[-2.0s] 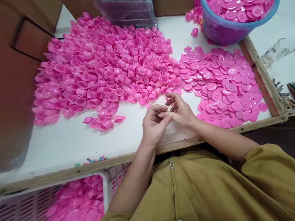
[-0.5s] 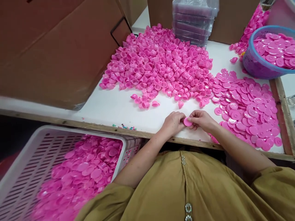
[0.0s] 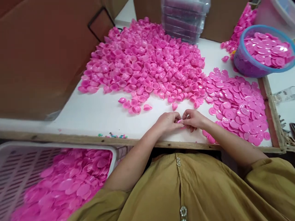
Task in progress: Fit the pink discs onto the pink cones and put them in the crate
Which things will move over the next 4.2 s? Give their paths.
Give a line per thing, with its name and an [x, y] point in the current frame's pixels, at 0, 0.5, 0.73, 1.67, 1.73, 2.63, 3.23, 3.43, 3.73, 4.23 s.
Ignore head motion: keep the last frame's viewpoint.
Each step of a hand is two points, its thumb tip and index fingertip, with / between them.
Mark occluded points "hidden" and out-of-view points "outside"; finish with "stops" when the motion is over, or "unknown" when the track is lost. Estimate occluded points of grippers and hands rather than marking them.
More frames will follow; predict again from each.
pink plastic disc: hidden hidden hidden [200, 114] [199, 114] [181, 119] [176, 119] stops
left hand: [183, 125]/[179, 124] [185, 124]/[179, 118] [186, 124]/[181, 117] [78, 168]/[73, 166] [97, 151]/[93, 148] [179, 120]/[177, 118] [178, 121]/[174, 117] [178, 118]/[173, 118] [179, 120]/[175, 119] [179, 124]/[174, 120]
right hand: [178, 122]/[183, 119] [178, 120]/[184, 119] [177, 120]/[183, 119] [200, 113]/[202, 114] [198, 114]/[201, 114] [179, 116]/[186, 116] [174, 119]/[177, 116] [174, 117]/[177, 115] [177, 118]/[179, 117] [174, 119]/[179, 118]

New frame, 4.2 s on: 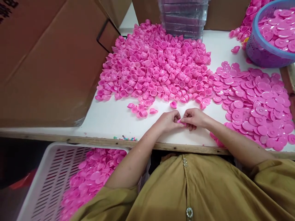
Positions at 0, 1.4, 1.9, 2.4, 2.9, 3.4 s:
pink plastic disc: hidden hidden [229, 102] [189, 122] [173, 124] [172, 124]
left hand: [184, 127]/[179, 122] [189, 113]/[186, 105] unknown
right hand: [179, 122]/[184, 121] [230, 106]/[231, 103] [226, 101]/[228, 100] [188, 121]/[188, 119] [171, 123]/[176, 121] [168, 124]/[174, 121]

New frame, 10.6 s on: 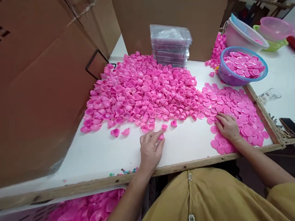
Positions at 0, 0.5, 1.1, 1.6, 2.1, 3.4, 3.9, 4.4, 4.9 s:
pink plastic cone: [161, 137] [171, 143] [181, 141] [185, 140] hidden hidden hidden hidden hidden
pink plastic cone: hidden hidden [164, 133] [164, 133] [164, 133] [164, 133] [164, 134] [186, 137] [191, 135]
left hand: [163, 138]/[163, 132] [171, 145]/[174, 141] [178, 140]/[182, 134] [186, 142]/[186, 139] [193, 138]/[190, 139] [112, 206]/[103, 199] [167, 137]/[164, 131] [186, 139]/[187, 138] [192, 141]/[190, 132]
right hand: [216, 121]/[215, 116] [209, 121]/[206, 118] [209, 122]/[207, 121] [192, 133]/[193, 131] [187, 135]/[191, 133] [200, 133]/[199, 126] [200, 130]/[199, 130] [200, 128]/[200, 129] [193, 128]/[197, 126]

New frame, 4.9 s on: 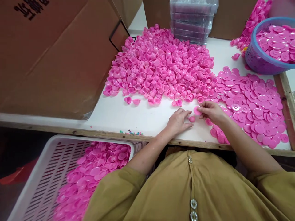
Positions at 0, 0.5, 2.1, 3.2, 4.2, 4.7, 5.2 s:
pink plastic disc: [197, 110] [192, 120] hidden hidden hidden hidden hidden
pink plastic disc: hidden hidden [219, 107] [201, 119] [187, 119] hidden hidden
left hand: [191, 124]/[192, 115] [194, 120]/[192, 119] [122, 136]/[118, 130] [188, 123]/[190, 119] [191, 124]/[189, 121] [111, 159]/[108, 153] [181, 108]/[184, 101]
right hand: [194, 110]/[199, 110] [188, 119]/[195, 116] [217, 107]/[217, 106] [198, 117]/[203, 117] [185, 121]/[191, 118] [217, 105]/[222, 106] [218, 105]/[222, 105]

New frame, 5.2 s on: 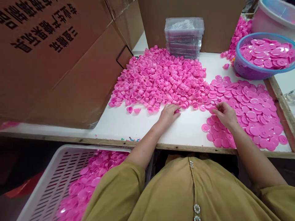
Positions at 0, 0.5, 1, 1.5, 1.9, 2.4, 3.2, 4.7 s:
pink plastic cone: [177, 111] [182, 123] hidden hidden hidden hidden hidden hidden
pink plastic disc: [213, 110] [200, 118] [187, 126] [186, 125] [186, 124] hidden hidden hidden
pink plastic disc: hidden hidden hidden hidden hidden hidden [205, 106] [180, 124]
left hand: [178, 114]/[180, 108] [181, 124]/[183, 124] [190, 127]/[187, 126] [188, 130]/[186, 126] [188, 128]/[186, 125] [110, 163]/[107, 160] [173, 120]/[173, 115] [182, 129]/[180, 125]
right hand: [212, 109]/[216, 109] [197, 117]/[201, 116] [186, 125]/[190, 123] [185, 126]/[190, 124] [183, 125]/[189, 123] [201, 110]/[203, 106] [206, 106]/[205, 102] [177, 124]/[182, 122]

